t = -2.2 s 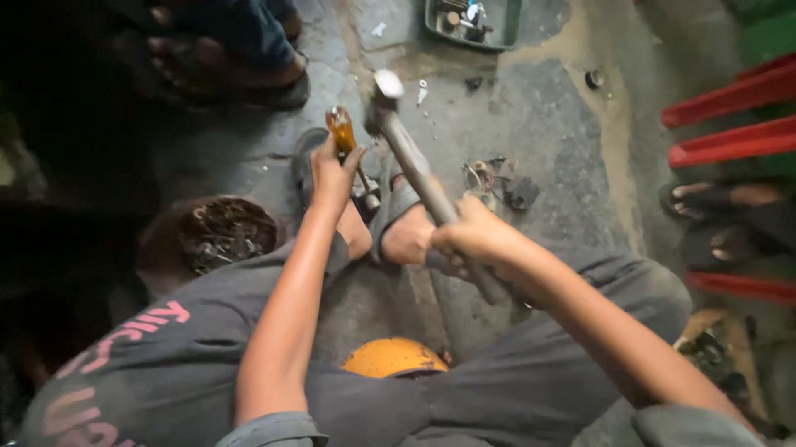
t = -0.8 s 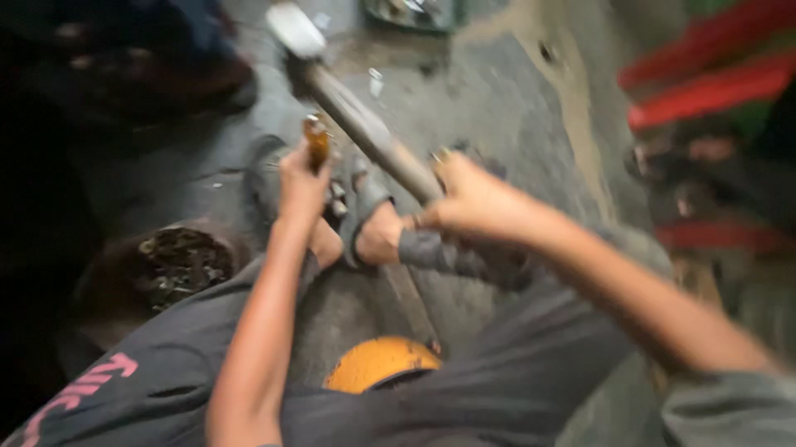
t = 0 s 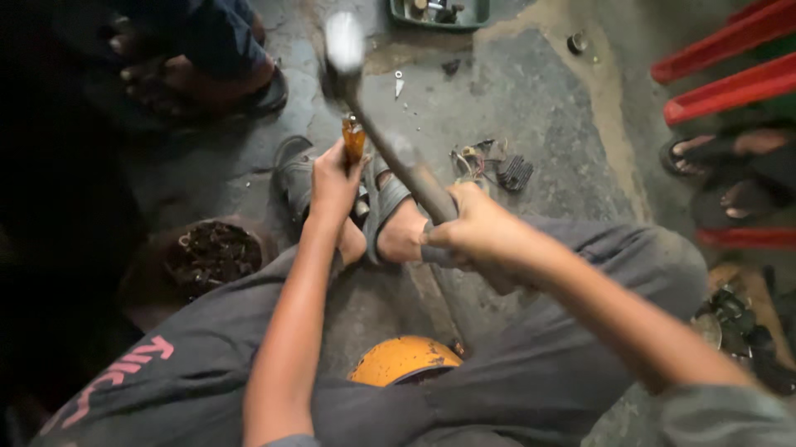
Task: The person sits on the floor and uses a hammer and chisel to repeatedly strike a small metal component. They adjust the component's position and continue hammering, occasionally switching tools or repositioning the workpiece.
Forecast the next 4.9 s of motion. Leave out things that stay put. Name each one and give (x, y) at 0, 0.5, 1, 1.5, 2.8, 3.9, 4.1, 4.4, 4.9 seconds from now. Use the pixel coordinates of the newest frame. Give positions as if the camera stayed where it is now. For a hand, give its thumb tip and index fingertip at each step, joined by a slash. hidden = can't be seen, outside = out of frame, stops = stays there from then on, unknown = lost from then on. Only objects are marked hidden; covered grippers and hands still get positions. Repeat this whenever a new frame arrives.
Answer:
hammer with wooden handle: (398, 155) (395, 195) (436, 166) (347, 193) (285, 108) (310, 231) (314, 219) (335, 216) (338, 238)
amber-handled screwdriver (chisel): (354, 151) (378, 150) (363, 151) (399, 152) (399, 152) (381, 169) (378, 145) (362, 116) (384, 157)
left hand: (366, 155)/(355, 141) (364, 137)/(361, 131) (360, 162)/(342, 143) (360, 198)/(338, 186) (304, 137)/(295, 97) (331, 199)/(295, 152) (339, 192)/(297, 140) (367, 192)/(295, 96) (373, 212)/(309, 134)
right hand: (424, 229)/(438, 221) (416, 257)/(425, 252) (437, 259)/(446, 244) (357, 277)/(378, 228) (340, 261)/(350, 248) (326, 162)/(336, 160) (320, 137)/(331, 140) (301, 89)/(316, 101) (346, 143)/(360, 151)

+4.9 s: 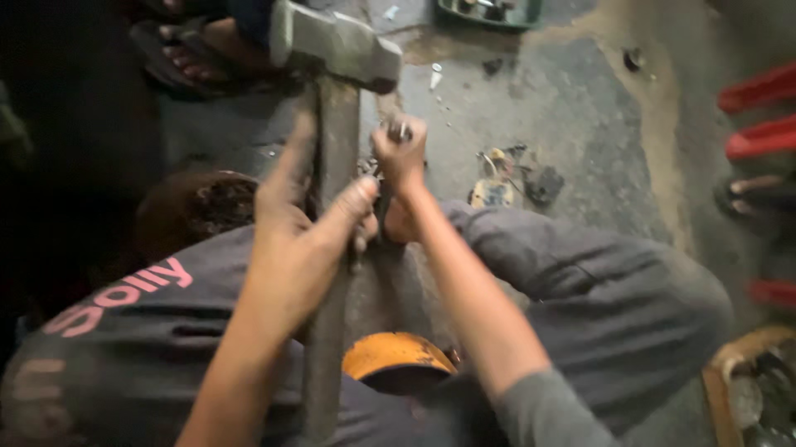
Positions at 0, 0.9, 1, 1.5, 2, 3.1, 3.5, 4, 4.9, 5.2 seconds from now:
hammer with wooden handle: (332, 205) (349, 140) (328, 161) (294, 221) (287, 184) (329, 142) (340, 99) (343, 145) (318, 129) (324, 94)
amber-handled screwdriver (chisel): (398, 137) (403, 134) (406, 180) (376, 244) (416, 153) (389, 134) (381, 136) (374, 137) (373, 142) (377, 135)
left hand: (370, 183)/(320, 97) (389, 148)/(339, 52) (372, 145)/(334, 61) (317, 134)/(292, 86) (313, 140)/(261, 55) (352, 149)/(329, 90) (380, 125)/(345, 78) (368, 145)/(323, 125) (349, 144)/(308, 126) (359, 136)/(321, 114)
right hand: (373, 129)/(385, 138) (377, 118)/(390, 128) (377, 156)/(389, 156) (367, 229)/(378, 216) (397, 131)/(405, 137) (349, 120)/(361, 129) (336, 122)/(345, 124) (342, 117)/(352, 108) (337, 122)/(352, 135) (343, 120)/(358, 120)

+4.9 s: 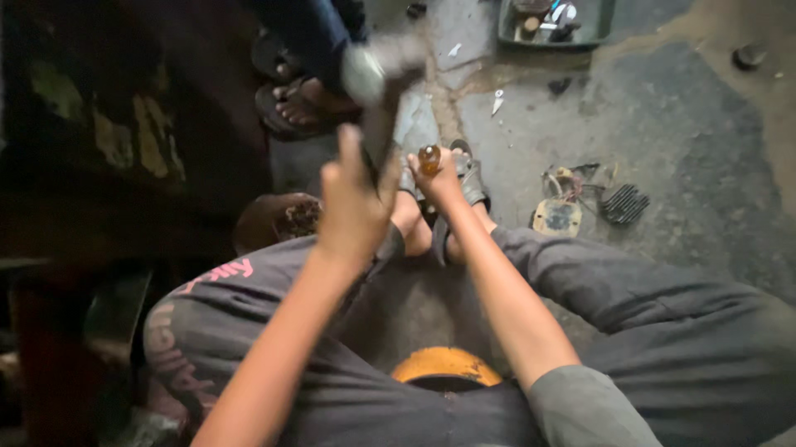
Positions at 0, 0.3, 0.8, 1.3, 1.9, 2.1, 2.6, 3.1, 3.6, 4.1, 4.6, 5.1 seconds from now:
hammer with wooden handle: (373, 155) (376, 125) (408, 179) (392, 156) (402, 152) (391, 140) (399, 180) (363, 136) (382, 235) (432, 234) (450, 193) (490, 262)
left hand: (399, 166)/(366, 154) (405, 159)/(375, 143) (426, 173)/(389, 153) (412, 181)/(385, 164) (417, 159)/(385, 143) (402, 150)/(377, 132) (409, 182)/(383, 165) (381, 154)/(357, 153) (375, 189)/(389, 211) (437, 202)/(432, 197) (423, 189)/(403, 178) (492, 246)/(512, 247)
right hand: (405, 149)/(418, 160) (409, 147)/(423, 146) (405, 154)/(409, 146) (407, 149)/(418, 143) (401, 161)/(406, 158) (403, 158)/(411, 160) (405, 159)/(414, 155) (408, 156)/(420, 164) (429, 210)/(438, 204) (421, 304)/(429, 296) (457, 264)/(472, 255) (466, 333)/(477, 308)

